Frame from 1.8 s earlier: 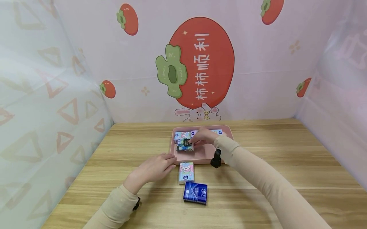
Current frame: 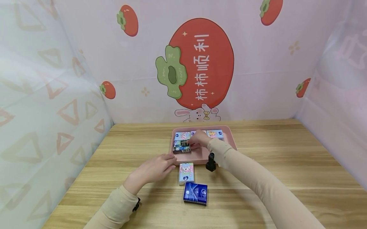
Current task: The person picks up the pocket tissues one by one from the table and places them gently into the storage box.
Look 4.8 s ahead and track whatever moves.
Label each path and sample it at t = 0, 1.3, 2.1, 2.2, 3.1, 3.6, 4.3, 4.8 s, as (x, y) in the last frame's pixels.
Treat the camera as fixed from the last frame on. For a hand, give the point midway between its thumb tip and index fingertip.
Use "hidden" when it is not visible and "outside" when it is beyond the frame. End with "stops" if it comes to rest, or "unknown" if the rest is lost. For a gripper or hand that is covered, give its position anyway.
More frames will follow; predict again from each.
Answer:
right hand: (186, 143) (185, 150) (186, 150) (185, 150) (187, 148) (189, 155) (194, 167) (197, 177)

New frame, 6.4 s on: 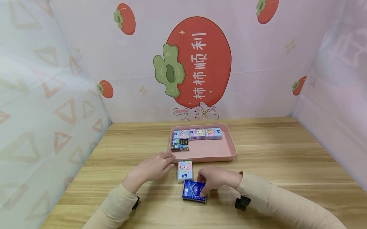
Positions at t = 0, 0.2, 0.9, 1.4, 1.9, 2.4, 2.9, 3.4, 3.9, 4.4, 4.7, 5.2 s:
dark blue tissue pack: (194, 191) (195, 191) (195, 192) (197, 192) (199, 190) (201, 185) (202, 177) (204, 168) (205, 162) (203, 155) (203, 151) (202, 147)
right hand: (197, 191) (198, 191) (198, 193) (200, 192) (202, 189) (204, 182) (206, 175) (208, 167) (208, 160) (207, 154) (206, 151) (205, 146)

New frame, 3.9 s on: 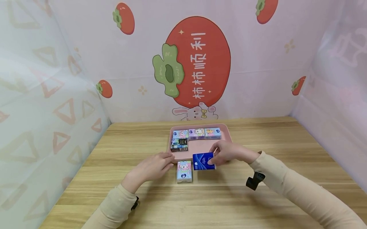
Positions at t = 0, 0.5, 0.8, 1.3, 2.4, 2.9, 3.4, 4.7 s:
dark blue tissue pack: (204, 162) (203, 155) (202, 151) (201, 147) (200, 142) (198, 142) stops
right hand: (207, 160) (206, 154) (205, 151) (204, 146) (202, 141) stops

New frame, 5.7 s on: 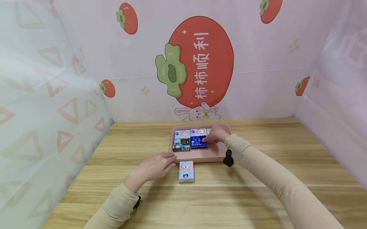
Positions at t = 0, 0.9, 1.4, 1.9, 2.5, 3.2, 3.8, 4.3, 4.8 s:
right hand: (203, 140) (203, 141) (203, 141) (204, 141) (202, 141) (197, 151) (192, 162) (190, 169) (188, 175)

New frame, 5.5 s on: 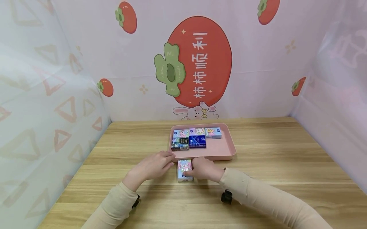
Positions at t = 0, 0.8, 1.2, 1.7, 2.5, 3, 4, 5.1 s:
pastel blue cartoon tissue pack: (185, 170) (184, 171) (185, 170) (184, 170) (187, 170) (188, 170) (195, 160) (205, 145)
right hand: (184, 175) (186, 177) (186, 177) (185, 174) (186, 175) (189, 174) (196, 164) (207, 146)

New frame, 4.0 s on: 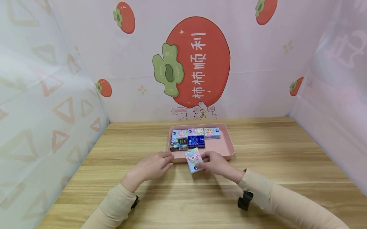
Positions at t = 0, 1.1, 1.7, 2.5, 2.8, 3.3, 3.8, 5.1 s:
pastel blue cartoon tissue pack: (194, 160) (204, 145) (209, 140) (215, 138) (215, 138) (214, 141) stops
right hand: (195, 164) (206, 147) (212, 140) (217, 136) (217, 136) (216, 136) stops

